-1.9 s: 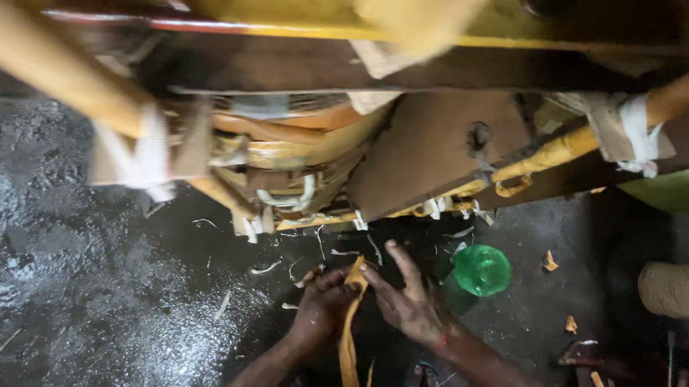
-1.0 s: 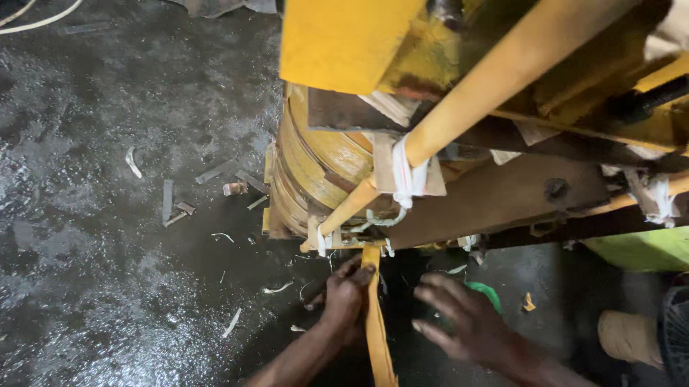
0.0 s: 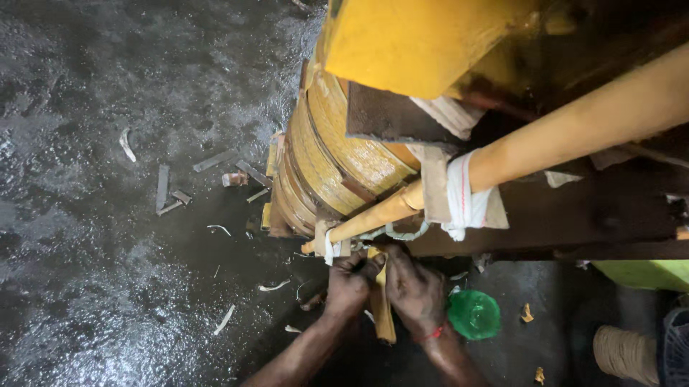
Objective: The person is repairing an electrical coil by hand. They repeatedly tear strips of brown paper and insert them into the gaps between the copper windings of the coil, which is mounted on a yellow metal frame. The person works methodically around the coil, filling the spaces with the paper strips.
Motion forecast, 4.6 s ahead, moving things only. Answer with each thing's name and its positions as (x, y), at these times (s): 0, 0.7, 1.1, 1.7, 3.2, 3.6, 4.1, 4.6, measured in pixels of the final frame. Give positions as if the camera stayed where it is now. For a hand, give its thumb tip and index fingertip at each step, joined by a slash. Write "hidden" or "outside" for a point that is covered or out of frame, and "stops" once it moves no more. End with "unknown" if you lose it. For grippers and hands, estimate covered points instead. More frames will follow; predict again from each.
long folded brown paper strip: (382, 299) (375, 294) (376, 312) (397, 311) (375, 247) (375, 248) (377, 252) (379, 253)
left hand: (384, 255)/(389, 247) (383, 251)/(388, 249) (377, 256)/(384, 256) (388, 272)/(389, 285) (367, 271)/(368, 243) (386, 259)/(387, 240) (376, 276)/(364, 258) (373, 277)/(354, 281)
right hand: (392, 261)/(391, 247) (393, 278)/(385, 257) (390, 261)/(384, 240) (390, 266)/(386, 248) (369, 281)/(383, 233) (373, 275)/(380, 230) (378, 279)/(387, 232) (393, 292)/(387, 233)

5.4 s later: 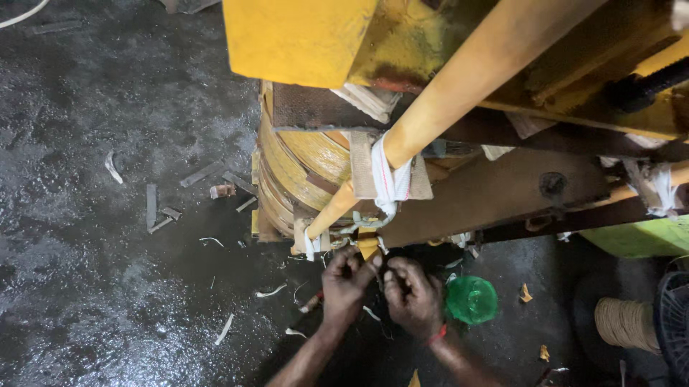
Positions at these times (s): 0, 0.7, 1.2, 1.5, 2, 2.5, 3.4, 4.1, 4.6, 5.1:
long folded brown paper strip: (368, 247) (362, 281) (369, 269) (368, 240) (364, 244) (359, 251) (368, 237) (358, 249) (351, 255) (362, 245)
left hand: (374, 260)/(365, 255) (368, 262)/(362, 275) (336, 257)/(352, 264) (373, 246)/(347, 233) (375, 269)/(356, 247) (355, 261)/(337, 242) (367, 254)/(342, 235) (345, 272)/(343, 259) (350, 259)/(351, 266) (339, 259)/(351, 257)
right hand: (390, 274)/(390, 254) (354, 310)/(355, 312) (376, 263)/(368, 240) (375, 250)/(378, 237) (388, 276)/(373, 230) (361, 274)/(357, 236) (372, 244)/(370, 235) (367, 277)/(361, 233) (357, 269)/(347, 245) (363, 243)/(358, 235)

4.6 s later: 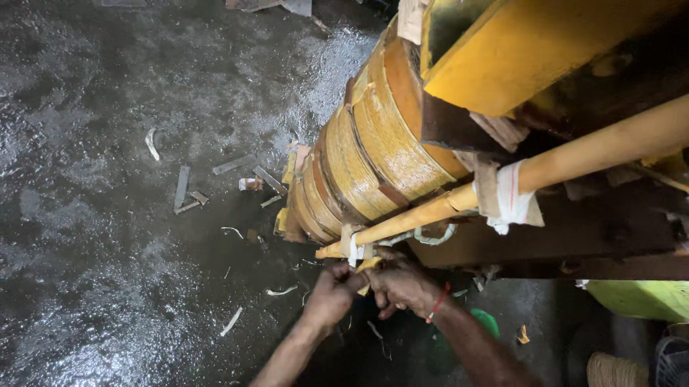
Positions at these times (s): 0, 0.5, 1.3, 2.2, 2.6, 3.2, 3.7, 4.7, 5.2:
long folded brown paper strip: (367, 269) (380, 261) (385, 262) (387, 267) (389, 270) (376, 269) (377, 265) (387, 269) (380, 264)
left hand: (366, 273)/(365, 280) (355, 271)/(367, 271) (372, 264)/(375, 262) (369, 262)/(372, 279) (368, 265)/(354, 269) (347, 289)/(344, 257) (340, 270)/(348, 258) (342, 271)/(347, 256) (357, 282)/(359, 254)
right hand: (372, 284)/(363, 258) (382, 259)/(377, 250) (385, 297)/(389, 248) (450, 340)/(478, 325) (450, 339)/(473, 324) (397, 311)/(397, 279) (380, 312)/(374, 279) (386, 310)/(398, 272) (380, 292)/(388, 260)

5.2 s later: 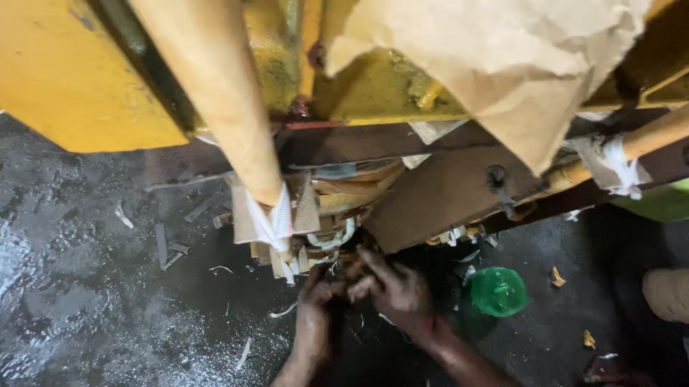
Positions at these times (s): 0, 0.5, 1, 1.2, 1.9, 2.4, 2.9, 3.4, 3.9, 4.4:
brown paper strip with pointed end: (431, 386) (431, 386) (431, 386) (431, 386) (431, 386) (431, 386) outside outside (524, 306) (479, 315)
left hand: (338, 282)/(339, 253) (362, 256)/(356, 234) (350, 237)/(359, 239) (343, 241)/(348, 234) (360, 264)/(355, 235) (344, 280)/(336, 250) (353, 331)/(347, 341) outside (334, 362)/(337, 352) outside
right hand: (365, 285)/(361, 252) (365, 249)/(361, 228) (375, 287)/(359, 236) (366, 265)/(358, 224) (355, 274)/(361, 230) (489, 386)/(470, 361) outside/(374, 370) (449, 376)/(433, 368) (523, 301)/(519, 289) (470, 295)/(465, 289)

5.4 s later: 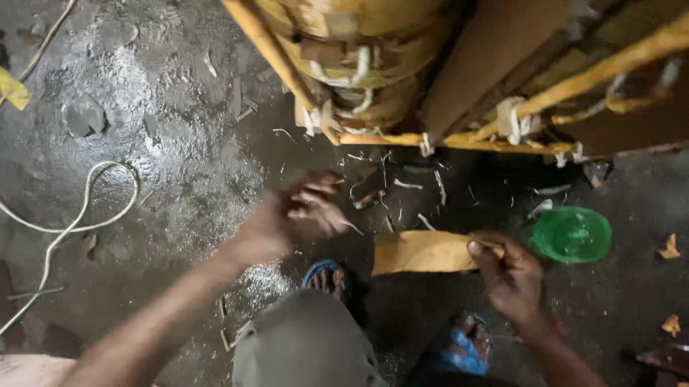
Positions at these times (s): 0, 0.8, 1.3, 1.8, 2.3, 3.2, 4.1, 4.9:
brown paper strip with pointed end: (433, 253) (403, 247) (413, 251) (437, 256) (464, 262) (497, 290) (407, 225) (378, 242)
left hand: (333, 226)/(347, 196) (353, 246)/(366, 241) (356, 255)/(355, 259) (276, 279)/(273, 250) (404, 262)/(424, 245) (455, 300)/(463, 289) (404, 221)/(413, 218) (386, 238)/(407, 234)
right hand: (472, 247)/(470, 237) (464, 282)/(452, 273) (453, 271)/(454, 276) (397, 301)/(385, 287) (463, 273)/(465, 236) (536, 282)/(552, 237) (544, 261)/(566, 238) (428, 244)/(422, 234)

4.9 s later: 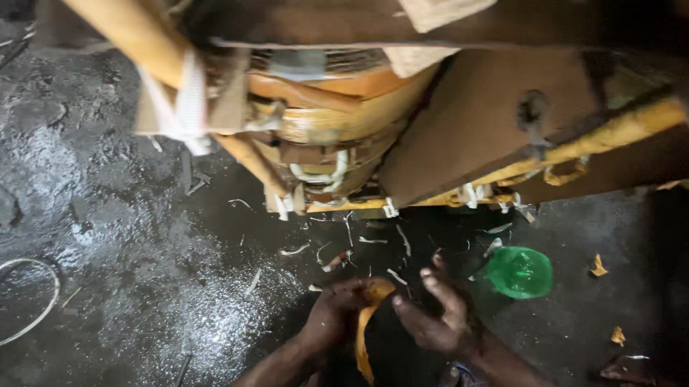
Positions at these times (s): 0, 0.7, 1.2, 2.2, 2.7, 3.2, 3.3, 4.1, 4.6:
brown paper strip with pointed end: (364, 320) hidden hidden (265, 265) (282, 253) (326, 256) (335, 246) (300, 217) (310, 215)
left hand: (361, 303)/(381, 294) (296, 219)/(297, 206) (284, 235)/(294, 222) (291, 228)/(289, 219) (274, 236)/(281, 218) (283, 228)/(292, 227) (286, 224)/(296, 215) (303, 230)/(304, 219) (289, 222)/(302, 214)
right hand: (402, 303)/(397, 295) (392, 318)/(371, 287) (310, 226)/(310, 212) (274, 250)/(285, 233) (306, 230)/(291, 228) (326, 222)/(315, 223) (331, 219)/(321, 219) (303, 247)/(301, 212) (328, 252)/(331, 233)

